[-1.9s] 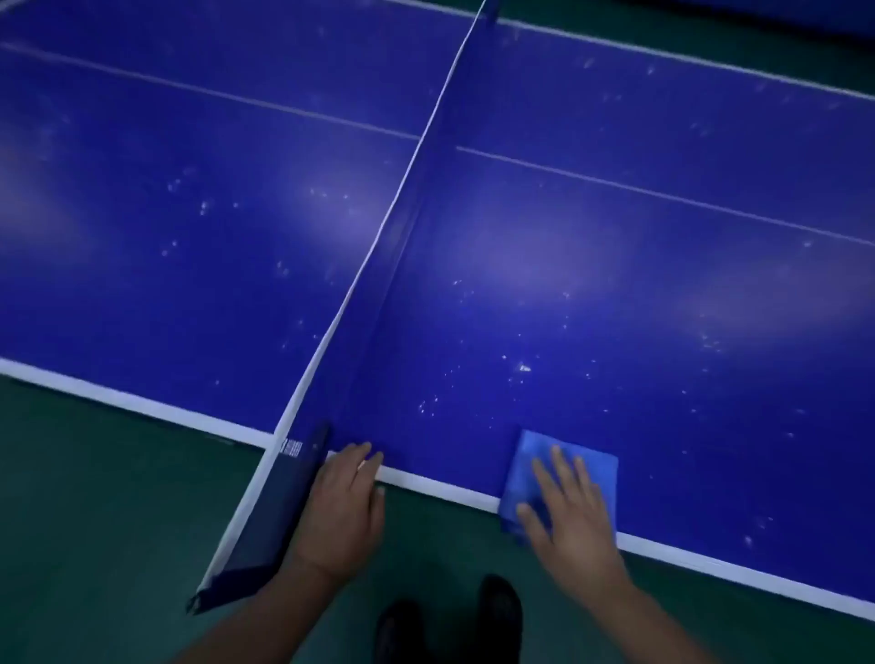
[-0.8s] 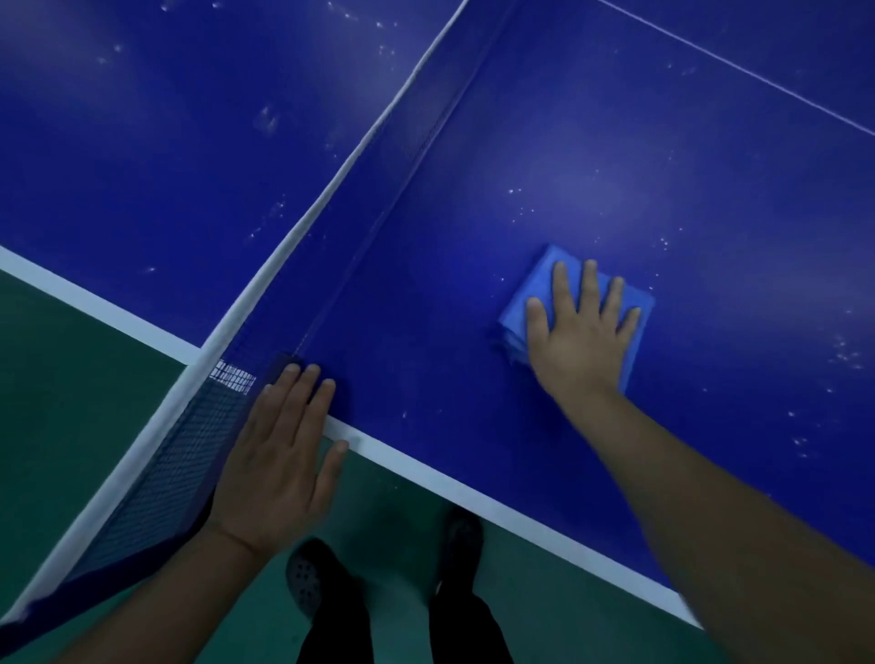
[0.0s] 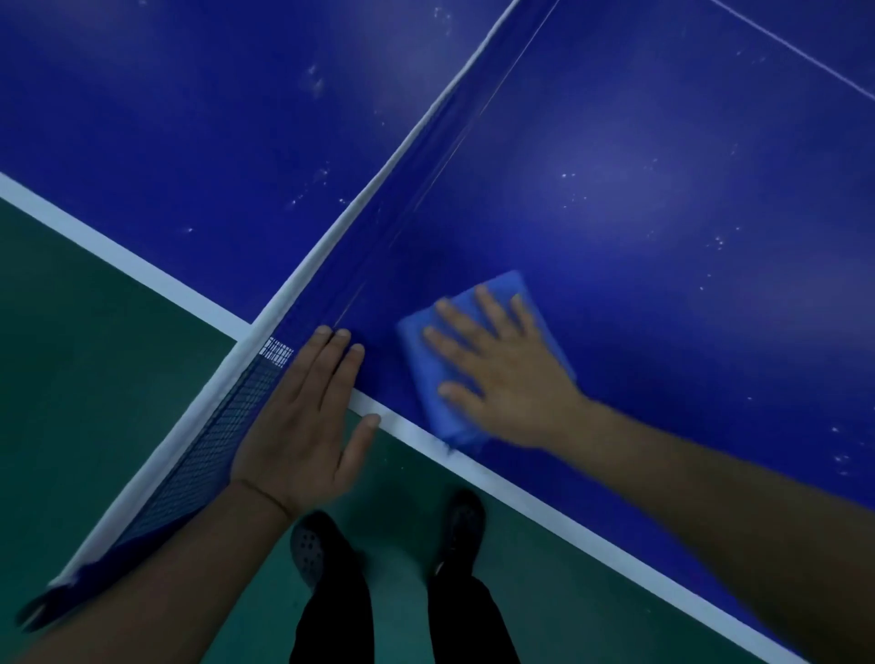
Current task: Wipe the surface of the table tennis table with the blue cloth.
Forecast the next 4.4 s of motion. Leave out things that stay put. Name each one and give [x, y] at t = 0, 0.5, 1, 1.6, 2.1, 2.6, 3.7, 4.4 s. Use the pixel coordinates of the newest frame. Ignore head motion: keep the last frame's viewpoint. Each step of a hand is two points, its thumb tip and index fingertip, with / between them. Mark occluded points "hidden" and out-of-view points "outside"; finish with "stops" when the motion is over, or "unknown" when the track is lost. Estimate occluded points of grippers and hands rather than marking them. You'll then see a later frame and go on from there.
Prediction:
folded blue cloth: [484, 360] [481, 299] [467, 303] [419, 403] [502, 407] [561, 318] [615, 228] [660, 188]
left hand: [374, 403]/[346, 344] [374, 411]/[350, 356] [345, 469]/[319, 404] [332, 468]/[311, 404] [445, 353]/[427, 308] [449, 335]/[426, 305] [452, 340]/[434, 296] [455, 339]/[445, 291]
right hand: [444, 377]/[433, 324] [435, 310]/[431, 259] [411, 304]/[416, 248] [365, 433]/[363, 375] [446, 417]/[456, 358] [518, 323]/[518, 275] [573, 226]/[580, 187] [623, 180]/[640, 148]

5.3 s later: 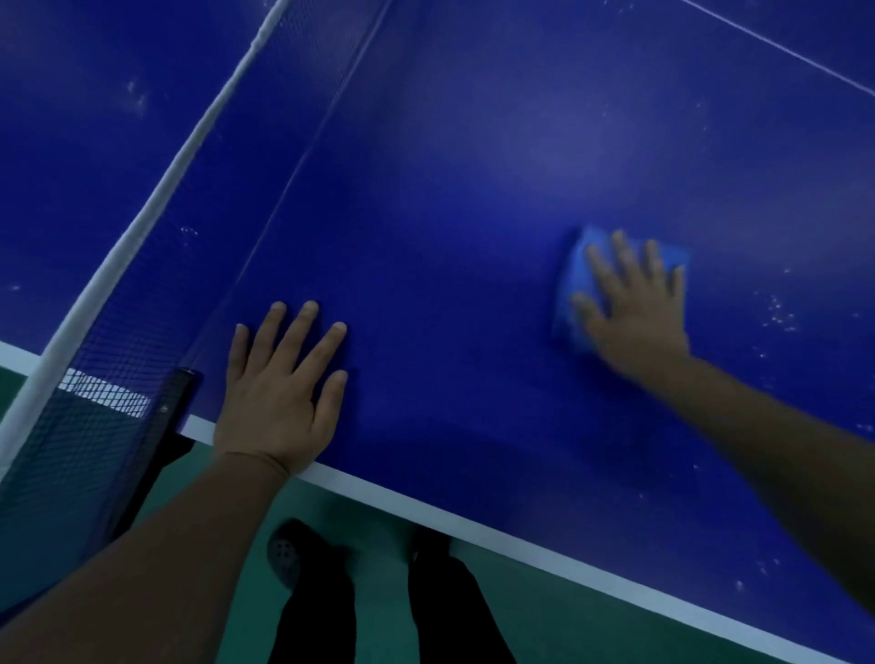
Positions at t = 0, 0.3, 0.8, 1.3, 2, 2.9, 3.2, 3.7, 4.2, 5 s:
folded blue cloth: [623, 294] [501, 318] [502, 330] [567, 415] [512, 473] [705, 318] [470, 273] [437, 224] [504, 166] [492, 37]
left hand: [335, 370]/[332, 323] [333, 366]/[332, 321] [330, 365]/[332, 320] [334, 374]/[331, 320] [350, 384]/[352, 329] [350, 382]/[354, 332] [347, 378]/[354, 333] [357, 332]/[353, 302] [411, 171]/[385, 144] [408, 183]/[385, 154]
right hand: [575, 294]/[589, 249] [450, 317]/[471, 266] [452, 318]/[483, 275] [521, 382]/[564, 353] [459, 476]/[478, 420] [676, 275]/[722, 273] [418, 283]/[429, 233] [394, 248]/[387, 207] [459, 172]/[461, 132] [457, 41]/[457, 15]

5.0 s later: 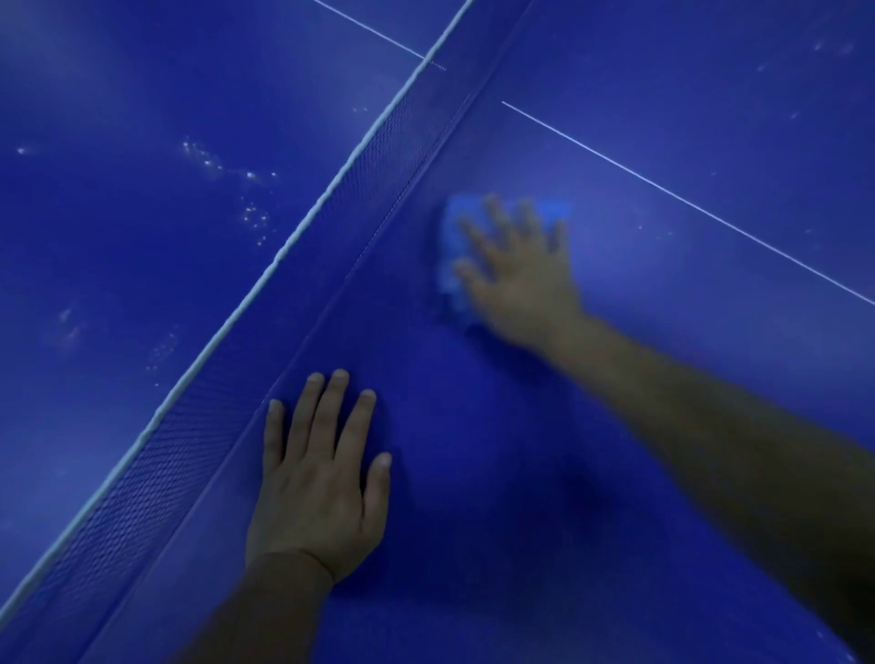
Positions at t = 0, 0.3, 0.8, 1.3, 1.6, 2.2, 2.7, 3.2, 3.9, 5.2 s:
folded blue cloth: [505, 259] [546, 267] [611, 285] [413, 318] [490, 223] [445, 296] [500, 167] [643, 222] [770, 302] [736, 410]
right hand: [462, 265]/[468, 226] [496, 264]/[519, 225] [561, 277]/[584, 239] [371, 345]/[349, 303] [442, 227]/[448, 180] [414, 307]/[398, 261] [460, 149]/[486, 117] [618, 190]/[657, 174] [757, 262]/[800, 261] [681, 410]/[691, 363]

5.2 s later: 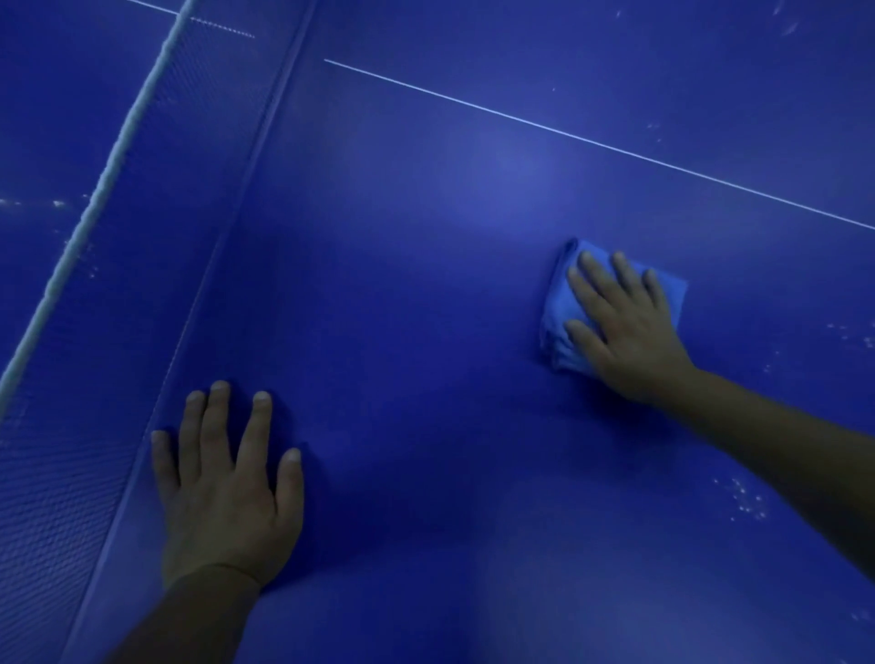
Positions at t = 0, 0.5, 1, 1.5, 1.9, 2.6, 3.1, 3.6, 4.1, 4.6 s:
folded blue cloth: [614, 311] [612, 399] [512, 393] [628, 453] [719, 357] [712, 403] [714, 475] outside outside outside
left hand: [287, 447]/[251, 395] [289, 446]/[252, 392] [286, 445]/[252, 386] [291, 456]/[240, 394] [437, 584]/[416, 506] [432, 578]/[432, 508] [441, 586]/[432, 508] [446, 588]/[429, 503] outside/[546, 643] outside/[545, 635]
right hand: [568, 324]/[572, 278] [564, 412]/[557, 357] [474, 421]/[454, 364] [576, 461]/[575, 401] [680, 357]/[684, 307] [659, 401]/[674, 353] [666, 456]/[693, 412] [654, 645]/[699, 608] outside outside

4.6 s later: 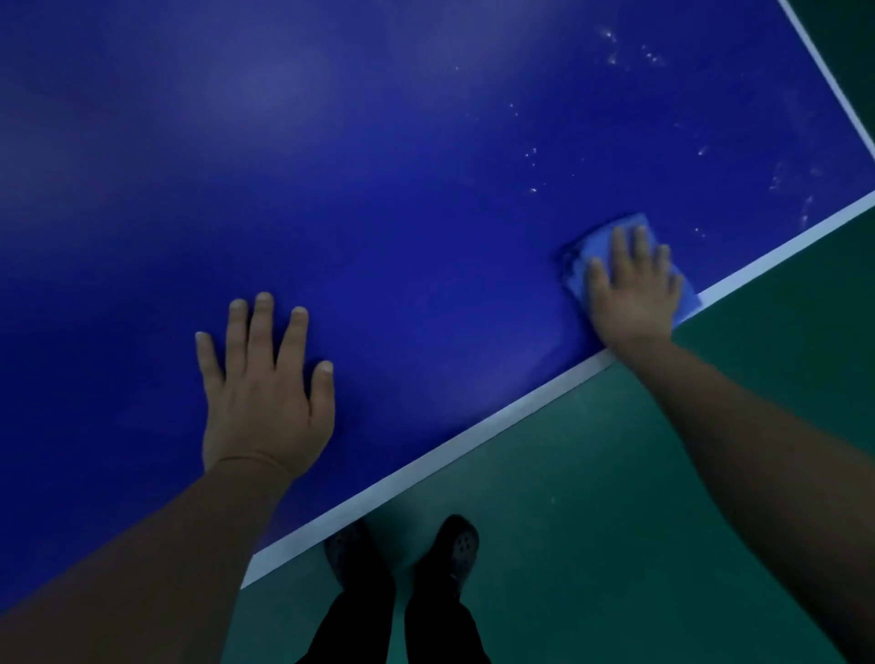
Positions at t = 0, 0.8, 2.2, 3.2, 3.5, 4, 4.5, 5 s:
folded blue cloth: [632, 275] [494, 282] [488, 222] [474, 135] [471, 34] [422, 214] [392, 140] [505, 70]
left hand: [319, 360]/[289, 311] [311, 359]/[279, 307] [320, 202]/[277, 171] [318, 205]/[280, 179] stops
right hand: [590, 260]/[615, 232] [441, 287]/[459, 242] [458, 251]/[440, 211] [435, 164]/[427, 121] [434, 46]/[429, 15] [422, 253]/[376, 231] [374, 177]/[338, 144] [458, 57]/[479, 23]

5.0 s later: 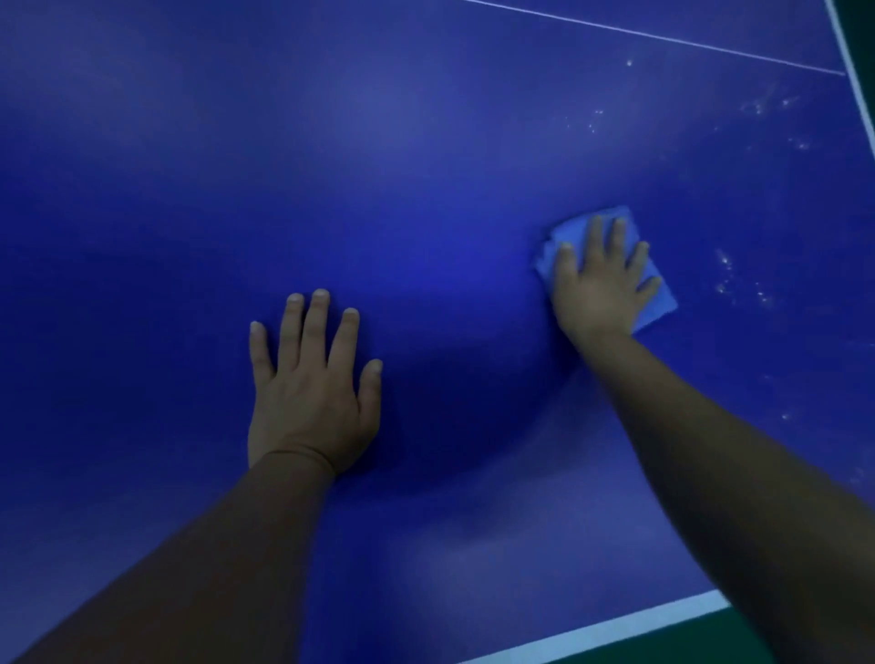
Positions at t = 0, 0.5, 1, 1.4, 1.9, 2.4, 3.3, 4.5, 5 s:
folded blue cloth: [607, 271] [622, 220] [546, 144] [497, 172] [607, 145] [546, 63] [501, 93] [637, 94] [653, 150]
left hand: [370, 359]/[341, 311] [371, 359]/[339, 313] [372, 195]/[331, 159] [377, 198]/[332, 167] [378, 192]/[334, 162] [376, 192]/[334, 162] stops
right hand: [564, 244]/[597, 215] [583, 208]/[604, 179] [512, 144]/[511, 111] [457, 177]/[458, 140] [562, 140]/[573, 111] [511, 55]/[520, 32] [455, 94]/[461, 72] [600, 91]/[604, 64] [617, 159]/[607, 128]

